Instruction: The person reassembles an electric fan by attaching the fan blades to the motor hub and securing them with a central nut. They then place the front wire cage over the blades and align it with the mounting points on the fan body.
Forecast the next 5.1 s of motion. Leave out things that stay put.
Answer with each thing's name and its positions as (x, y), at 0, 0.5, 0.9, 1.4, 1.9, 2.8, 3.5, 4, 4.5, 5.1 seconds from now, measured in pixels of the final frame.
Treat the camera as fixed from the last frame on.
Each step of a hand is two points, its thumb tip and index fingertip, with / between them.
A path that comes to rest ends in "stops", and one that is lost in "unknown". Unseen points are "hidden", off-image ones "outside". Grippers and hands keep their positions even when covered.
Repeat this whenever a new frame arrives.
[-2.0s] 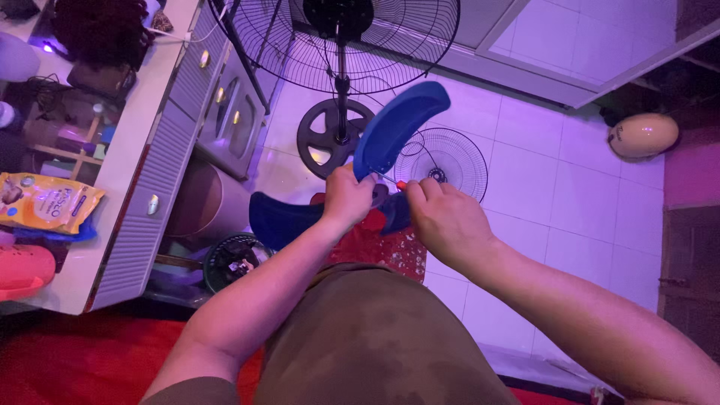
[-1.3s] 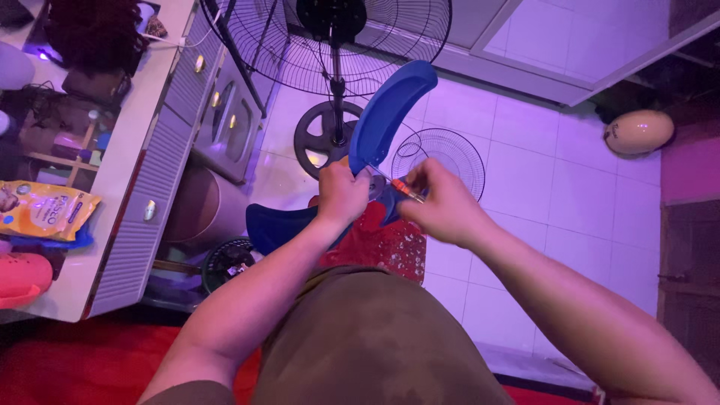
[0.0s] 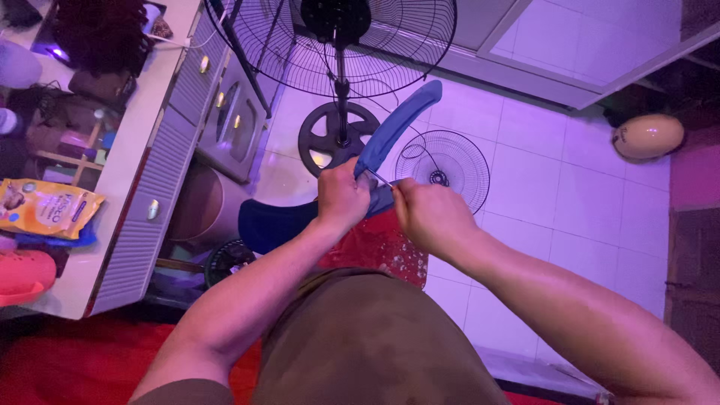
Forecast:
blue three-blade fan propeller: (364, 171) (367, 172) (365, 172) (338, 191) (256, 226) (204, 226) (219, 189) (299, 193) (393, 198) (410, 202)
orange-handled screwdriver: (389, 185) (389, 185) (388, 185) (402, 161) (252, 126) (114, 130) (192, 115) (334, 186) (434, 207) (447, 205)
left hand: (369, 173)/(370, 161) (366, 172)/(374, 160) (364, 172)/(371, 160) (329, 173)/(327, 165) (239, 222)/(237, 215) (195, 226)/(199, 215) (210, 186)/(215, 177) (304, 202)/(313, 193) (400, 209)/(404, 200) (418, 210)/(418, 201)
right hand: (396, 192)/(405, 196) (395, 190)/(400, 198) (393, 189)/(397, 198) (396, 166)/(405, 161) (238, 139)/(244, 140) (120, 136)/(119, 129) (179, 131)/(189, 130) (312, 190)/(318, 184) (415, 208)/(415, 201) (429, 204)/(433, 197)

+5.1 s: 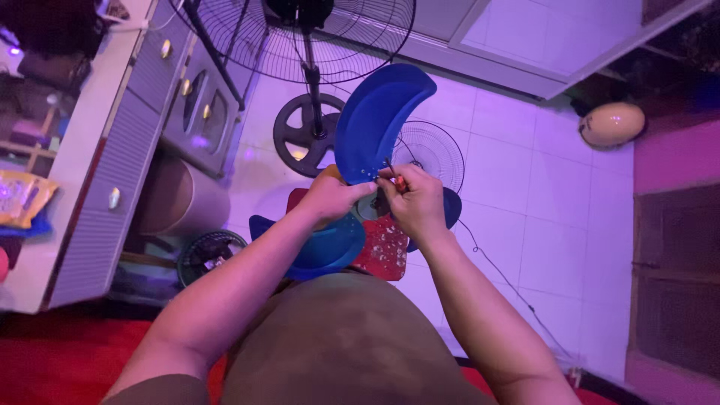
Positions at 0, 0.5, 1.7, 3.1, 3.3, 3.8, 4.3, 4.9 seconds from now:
blue three-blade fan propeller: (364, 180) (358, 173) (357, 169) (355, 172) stops
orange-handled screwdriver: (399, 181) (388, 179) (391, 180) (391, 179) (388, 181) (388, 180) (384, 181) (378, 182)
right hand: (382, 180)/(385, 172) (373, 175)/(377, 167) (373, 168)/(381, 165) (369, 170)/(377, 169) (371, 172)/(377, 168) (368, 173)/(375, 169) (366, 172)/(374, 172) (364, 172)/(368, 166)

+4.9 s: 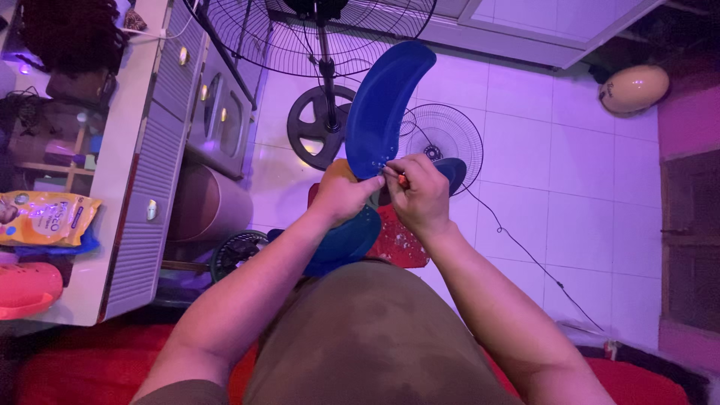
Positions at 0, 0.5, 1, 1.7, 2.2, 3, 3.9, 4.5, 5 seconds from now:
orange-handled screwdriver: (402, 179) (395, 178) (398, 180) (407, 170) (406, 169) (404, 175) (427, 166) (415, 173) (416, 172)
left hand: (380, 180)/(381, 175) (382, 180)/(383, 173) (381, 183)/(382, 172) (381, 180)/(380, 173) (380, 181)/(379, 172) (379, 178)/(381, 170) (371, 168)/(373, 156) (377, 162)/(381, 152) (377, 164)/(380, 153)
right hand: (386, 171)/(389, 163) (382, 167)/(390, 167) (388, 176)/(390, 165) (387, 171)/(392, 162) (387, 169)/(394, 166) (383, 169)/(390, 162) (432, 183)/(426, 160) (426, 190)/(425, 170) (425, 189)/(425, 172)

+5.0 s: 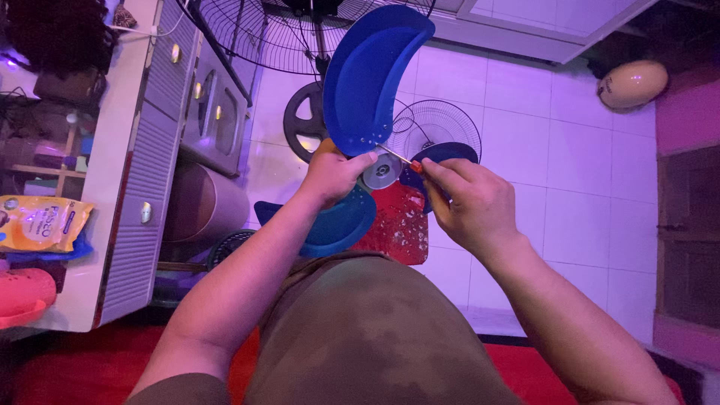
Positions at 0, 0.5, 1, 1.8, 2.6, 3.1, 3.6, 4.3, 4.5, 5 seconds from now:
blue three-blade fan propeller: (371, 158) (365, 151) (361, 153) (359, 152) (356, 153) (360, 152) (356, 151) stops
orange-handled screwdriver: (414, 165) (400, 163) (405, 169) (401, 168) (400, 176) (403, 176) (401, 173) (401, 177) (399, 175) (391, 168)
right hand: (424, 183)/(424, 165) (424, 203)/(410, 167) (413, 186)/(416, 172) (411, 185)/(421, 184) (414, 174)/(407, 185) (408, 196)/(418, 170) (407, 185)/(411, 174) (408, 197)/(423, 175) (411, 197)/(415, 181) (412, 201)/(401, 175)

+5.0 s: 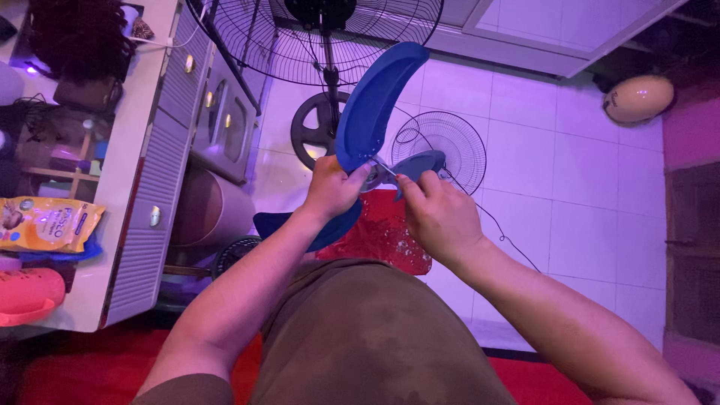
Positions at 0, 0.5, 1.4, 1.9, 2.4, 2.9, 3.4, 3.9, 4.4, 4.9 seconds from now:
right hand: (413, 207)/(402, 181) (412, 185)/(407, 186) (404, 194)/(409, 188) (410, 185)/(400, 196) (412, 194)/(418, 184) (412, 191)/(413, 177) (409, 177)/(411, 191) (406, 193)/(413, 177) (404, 196)/(404, 180) (406, 193)/(404, 186)

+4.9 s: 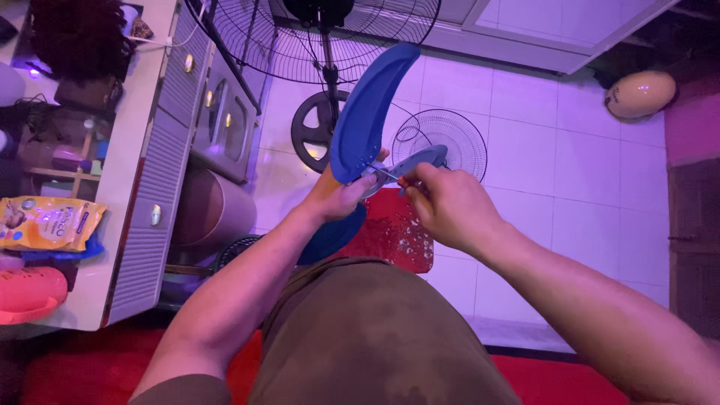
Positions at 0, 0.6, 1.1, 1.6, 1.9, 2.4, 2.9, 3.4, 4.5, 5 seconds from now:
blue three-blade fan propeller: (353, 169) (349, 169) (350, 166) (349, 166) (348, 166) (345, 169) (345, 170) (352, 166) (288, 211) (233, 227)
orange-handled screwdriver: (397, 180) (397, 182) (391, 174) (391, 178) (391, 181) (388, 182) (388, 183) (393, 181) (312, 123) (153, 132)
left hand: (370, 179)/(380, 154) (373, 179)/(377, 150) (365, 173)/(371, 147) (370, 172)/(376, 149) (366, 174)/(373, 149) (366, 176)/(369, 152) (365, 176)/(370, 153) (367, 171)/(371, 145) (272, 195)/(274, 186) (221, 220)/(217, 219)
right hand: (410, 191)/(407, 185) (407, 187)/(414, 171) (413, 198)/(404, 176) (400, 190)/(400, 180) (399, 186)/(400, 185) (394, 183)/(391, 185) (396, 184)/(395, 189) (407, 185)/(400, 190) (319, 142)/(316, 129) (165, 142)/(165, 133)

